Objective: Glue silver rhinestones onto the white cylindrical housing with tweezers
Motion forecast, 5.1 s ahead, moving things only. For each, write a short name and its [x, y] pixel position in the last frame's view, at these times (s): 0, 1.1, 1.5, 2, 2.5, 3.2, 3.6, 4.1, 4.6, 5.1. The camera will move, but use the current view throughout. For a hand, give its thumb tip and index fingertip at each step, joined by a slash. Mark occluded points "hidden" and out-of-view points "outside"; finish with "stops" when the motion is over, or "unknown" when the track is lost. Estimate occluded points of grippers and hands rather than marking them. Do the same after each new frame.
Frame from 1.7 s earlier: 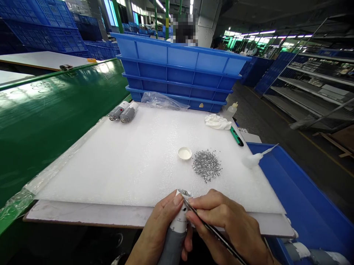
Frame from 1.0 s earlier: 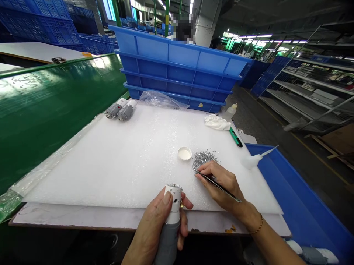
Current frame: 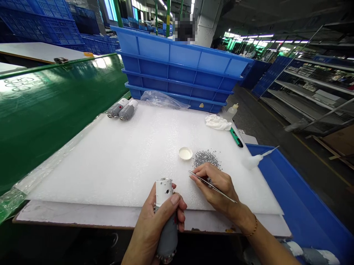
black metal tweezers: [213, 188] [236, 215] [222, 228] [220, 228] [215, 225] [210, 150] [203, 149] [230, 163] [237, 222] [234, 221]
white and gray cylindrical housing: [166, 218] [171, 220] [171, 219] [171, 219] [171, 218] [172, 214] [168, 215] [170, 214] [172, 207] [173, 207]
left hand: [180, 189]/[176, 188] [183, 192]/[181, 191] [181, 192]/[177, 187] [179, 191]/[175, 187] [180, 191]/[175, 187] [177, 189]/[181, 186] [179, 191]/[180, 198] [175, 191]/[175, 196] [179, 189]/[174, 193] [179, 190]/[173, 193]
right hand: [196, 176]/[197, 182] [199, 208]/[208, 213] [199, 213]/[199, 224] [198, 215]/[197, 224] [198, 214]/[198, 225] [189, 152]/[197, 157] [186, 152]/[193, 156] [194, 157]/[202, 166] [200, 196]/[208, 211] [197, 196]/[204, 210]

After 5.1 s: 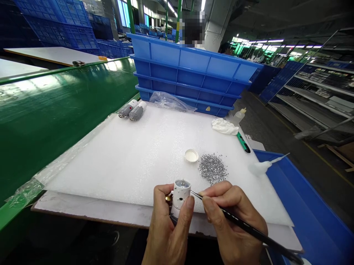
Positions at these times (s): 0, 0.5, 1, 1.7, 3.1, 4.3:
black metal tweezers: [243, 225] [242, 224] [240, 224] [239, 224] [253, 239] [225, 241]
white and gray cylindrical housing: [180, 206] [180, 206] [175, 205] [173, 204] [186, 237] [182, 232]
left hand: [187, 190]/[180, 193] [187, 191]/[179, 193] [183, 192]/[172, 191] [182, 192]/[174, 192] [189, 194]/[207, 239] [190, 189]/[197, 224]
right hand: [205, 197]/[212, 211] [207, 196]/[214, 212] [206, 197]/[213, 214] [203, 197]/[210, 212] [213, 215]/[222, 227] [205, 223]/[204, 228]

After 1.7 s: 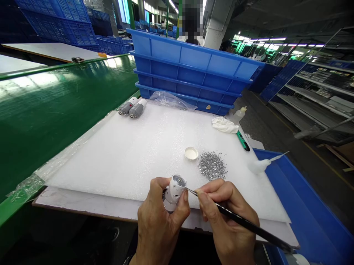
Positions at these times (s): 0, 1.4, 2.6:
black metal tweezers: [237, 219] [251, 232] [223, 235]
white and gray cylindrical housing: [173, 200] [185, 232] [181, 227]
left hand: [181, 188]/[174, 188] [188, 190]/[205, 233] [189, 185]/[196, 219]
right hand: [202, 193]/[208, 208] [212, 210]/[220, 221] [204, 218]/[203, 222]

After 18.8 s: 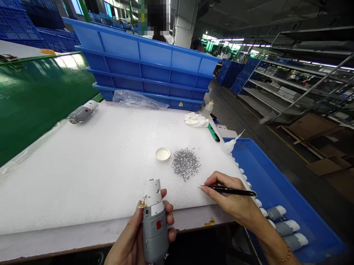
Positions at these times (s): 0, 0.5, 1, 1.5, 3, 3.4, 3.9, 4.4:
black metal tweezers: [228, 191] [224, 196] [213, 197] [209, 228] [212, 230] [209, 184] [186, 151] [175, 152]
white and gray cylindrical housing: hidden hidden hidden [161, 215] [152, 219] [146, 219] [134, 227] [133, 227]
right hand: [203, 186]/[207, 190] [198, 187]/[202, 187] [192, 187]/[194, 190] [191, 222]/[191, 225] [182, 220]/[183, 226] [180, 184]/[190, 193] [163, 156]/[172, 160] [158, 154]/[164, 160]

